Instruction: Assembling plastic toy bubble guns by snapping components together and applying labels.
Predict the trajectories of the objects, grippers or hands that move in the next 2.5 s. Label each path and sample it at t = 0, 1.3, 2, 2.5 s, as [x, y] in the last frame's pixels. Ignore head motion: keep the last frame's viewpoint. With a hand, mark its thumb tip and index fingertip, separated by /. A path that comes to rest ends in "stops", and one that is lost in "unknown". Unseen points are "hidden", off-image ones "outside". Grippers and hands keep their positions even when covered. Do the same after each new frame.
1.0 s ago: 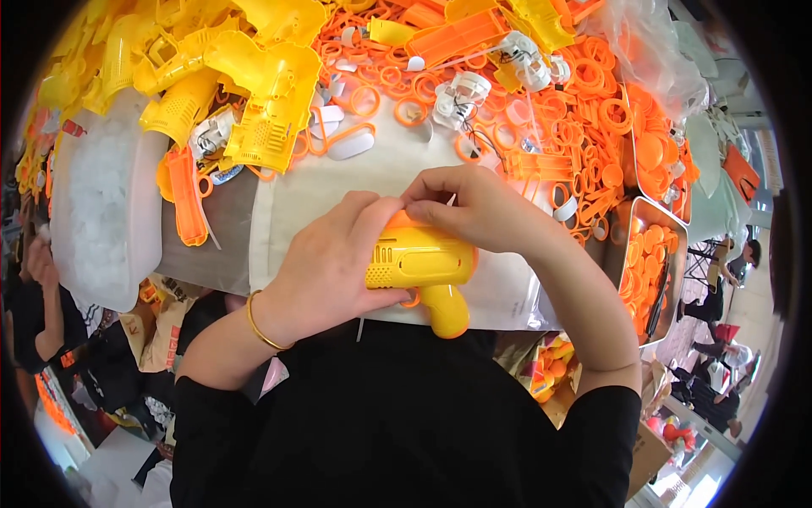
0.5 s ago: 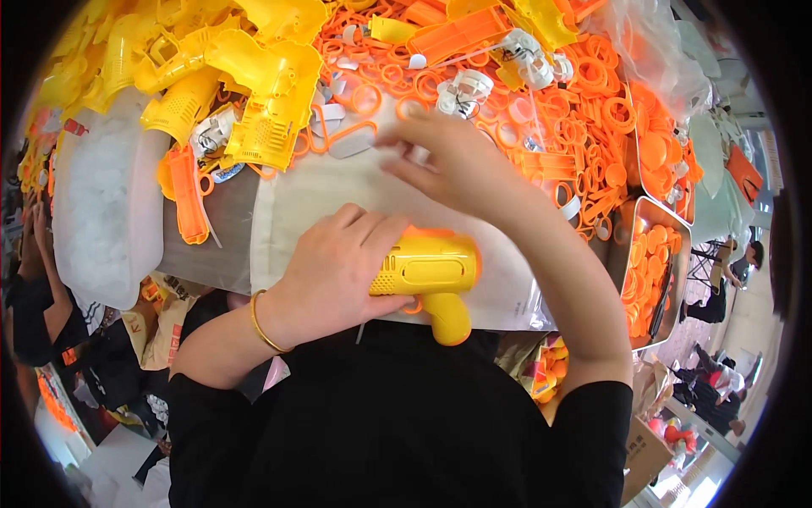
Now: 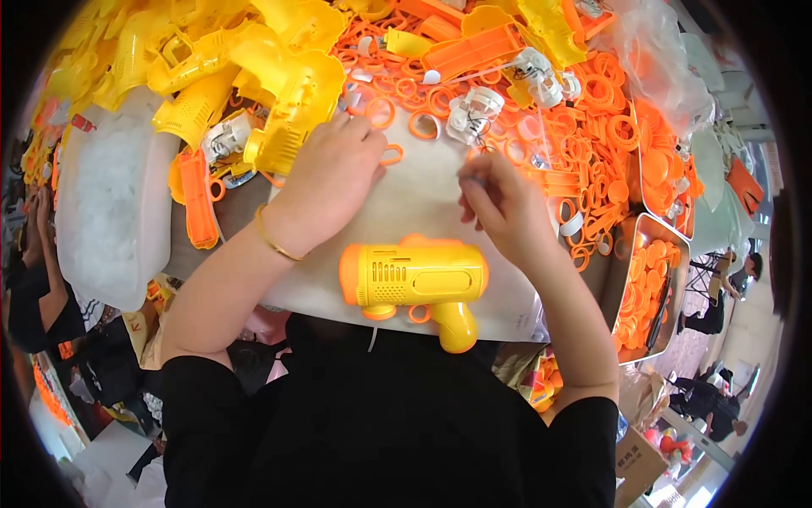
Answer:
orange oval plastic frame: [384, 155] [441, 212] [453, 229] [450, 303]
oval label with blue print and white back: hidden [439, 218] [446, 269] [451, 306]
left hand: [377, 166]/[372, 153] [432, 218]/[448, 203] [433, 236]/[446, 223] [429, 343]/[430, 305]
right hand: [461, 185]/[457, 178] [455, 205]/[464, 194] [466, 225]/[480, 209] [481, 309]/[485, 287]

